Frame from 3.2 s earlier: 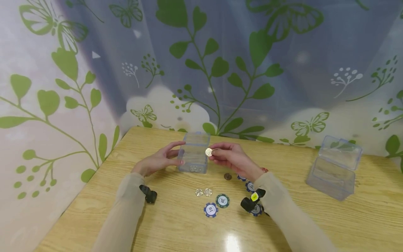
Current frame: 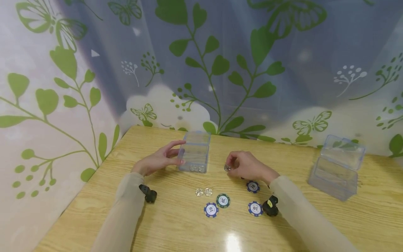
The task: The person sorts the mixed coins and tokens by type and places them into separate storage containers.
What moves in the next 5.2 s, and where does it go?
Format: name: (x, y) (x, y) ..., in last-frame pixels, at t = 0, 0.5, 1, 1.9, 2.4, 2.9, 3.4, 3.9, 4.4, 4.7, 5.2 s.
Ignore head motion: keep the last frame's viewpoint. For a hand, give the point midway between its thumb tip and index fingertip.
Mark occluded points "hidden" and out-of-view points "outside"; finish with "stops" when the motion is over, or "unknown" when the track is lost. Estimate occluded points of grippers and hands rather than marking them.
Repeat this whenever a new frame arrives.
small metal coin: (228, 168) (226, 168) (226, 169) (227, 169) (228, 170) (227, 164) (222, 151) (206, 150) (200, 153) (200, 156) hidden
right hand: (226, 169) (223, 167) (224, 168) (225, 170) (227, 167) (227, 159) (222, 149) (207, 148) (201, 149) (201, 149) (206, 155)

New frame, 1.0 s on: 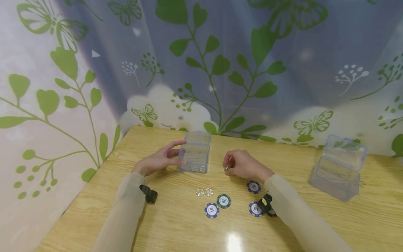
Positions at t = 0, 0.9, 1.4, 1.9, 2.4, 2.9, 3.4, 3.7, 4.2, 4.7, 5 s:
small metal coin: (227, 169) (228, 170) (229, 170) (228, 164) (222, 151) (207, 151) (200, 153) (201, 156) hidden hidden hidden
right hand: (225, 168) (225, 170) (228, 167) (227, 159) (222, 149) (208, 148) (202, 149) (202, 149) (207, 155) (214, 181) (211, 189)

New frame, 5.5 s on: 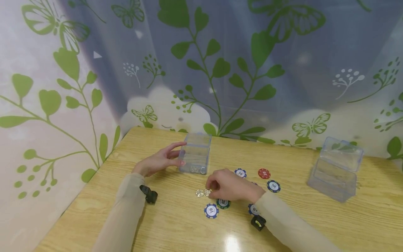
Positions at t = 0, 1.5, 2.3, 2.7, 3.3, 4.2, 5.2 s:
shiny gold coin: (208, 193) (210, 192) (208, 194) (212, 189) (215, 187) stops
right hand: (208, 190) (210, 191) (208, 192) (211, 188) (214, 185) (219, 185) (217, 183)

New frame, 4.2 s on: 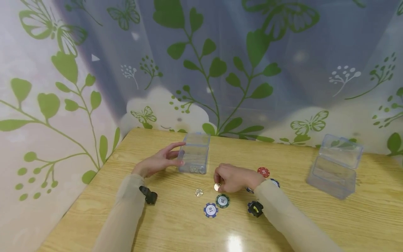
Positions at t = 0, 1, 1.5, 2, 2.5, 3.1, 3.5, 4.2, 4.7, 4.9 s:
shiny gold coin: (217, 187) (216, 184) (217, 184) (219, 186) (220, 185) (223, 163) (217, 155) (204, 153) (201, 152) (199, 152)
right hand: (218, 185) (217, 182) (215, 185) (218, 185) (220, 181) (222, 161) (219, 153) (206, 150) (203, 149) (202, 149)

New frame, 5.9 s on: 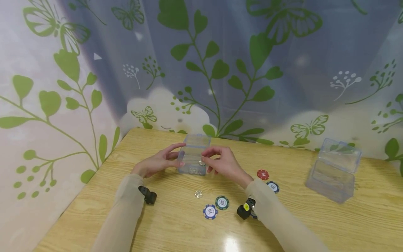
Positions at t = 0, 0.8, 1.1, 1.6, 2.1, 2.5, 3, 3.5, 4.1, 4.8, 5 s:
right hand: (202, 156) (203, 182) (201, 190) stops

